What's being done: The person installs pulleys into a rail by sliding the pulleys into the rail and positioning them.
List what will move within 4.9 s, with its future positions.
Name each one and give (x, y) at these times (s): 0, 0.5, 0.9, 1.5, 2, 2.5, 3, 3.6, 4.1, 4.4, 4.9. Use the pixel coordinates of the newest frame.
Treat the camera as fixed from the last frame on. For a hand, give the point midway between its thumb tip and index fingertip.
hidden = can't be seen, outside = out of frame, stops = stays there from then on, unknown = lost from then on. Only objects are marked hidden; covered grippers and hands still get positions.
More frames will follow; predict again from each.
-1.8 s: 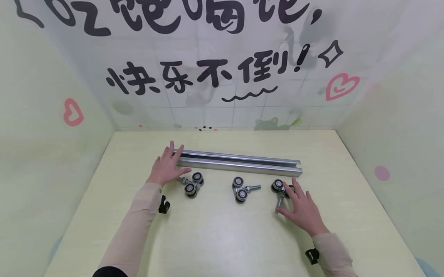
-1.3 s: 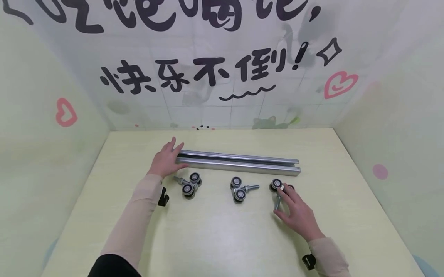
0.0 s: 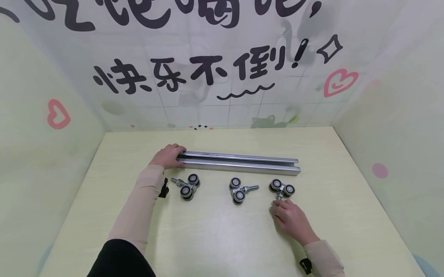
metal four-wheel pulley with bolt: (282, 190) (282, 189) (282, 189) (281, 190) (280, 190) (275, 203) stops
right hand: (265, 212) (267, 210) (268, 210) (268, 208) (270, 202) (275, 197) (275, 197) (275, 196) stops

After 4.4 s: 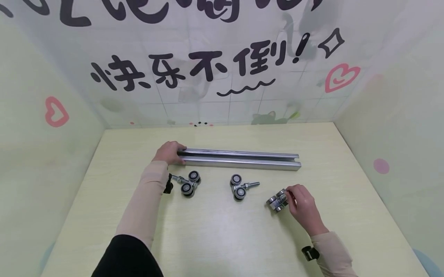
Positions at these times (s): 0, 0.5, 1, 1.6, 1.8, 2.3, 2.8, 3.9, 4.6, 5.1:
metal four-wheel pulley with bolt: (278, 201) (278, 199) (278, 200) (277, 200) (277, 199) (277, 199) (277, 196) (294, 179) (303, 177) (307, 174)
right hand: (279, 191) (279, 192) (277, 190) (277, 194) (276, 194) (277, 192) (281, 187) (296, 171) (306, 169) (311, 166)

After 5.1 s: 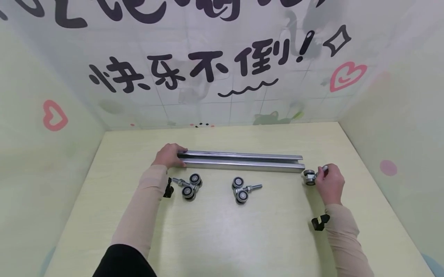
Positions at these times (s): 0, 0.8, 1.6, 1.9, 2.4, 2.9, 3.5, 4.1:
metal four-wheel pulley with bolt: (312, 177) (310, 167) (308, 164) (306, 163) (303, 162) (301, 161) (297, 161) (288, 159)
right hand: (316, 169) (313, 159) (309, 156) (307, 156) (302, 157) (298, 157) (293, 157) (282, 158)

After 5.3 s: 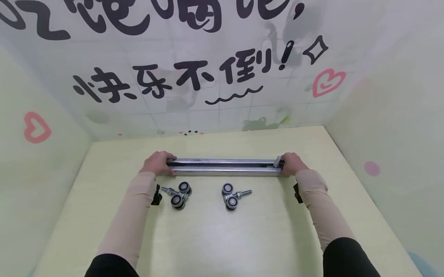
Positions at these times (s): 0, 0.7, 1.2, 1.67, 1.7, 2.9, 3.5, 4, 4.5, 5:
left hand: (170, 166) (197, 154) (235, 150) (268, 154) (269, 154) (275, 158) (276, 156) (273, 156) (269, 155) (263, 156)

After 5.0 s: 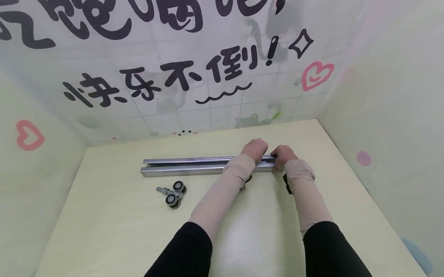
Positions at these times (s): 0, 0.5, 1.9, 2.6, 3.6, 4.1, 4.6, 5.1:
metal four-wheel pulley with bolt: hidden hidden (234, 161) (227, 161) (211, 161) (203, 161) (194, 162) (185, 162)
left hand: (254, 153) (246, 154) (227, 157) (220, 157) (203, 157) (196, 157) (187, 158) (178, 158)

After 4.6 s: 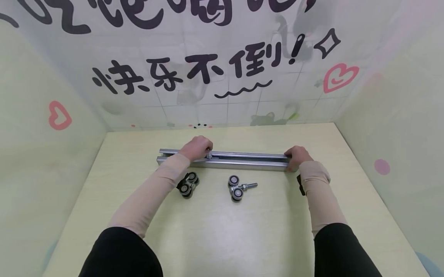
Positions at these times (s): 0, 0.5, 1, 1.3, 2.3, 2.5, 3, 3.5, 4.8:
metal four-wheel pulley with bolt: (209, 155) (200, 155) (194, 155) (190, 154) (184, 153) (181, 153) (172, 153) stops
left hand: (203, 151) (195, 151) (187, 150) (183, 150) (176, 148) (173, 148) (163, 148) (161, 147) (164, 151)

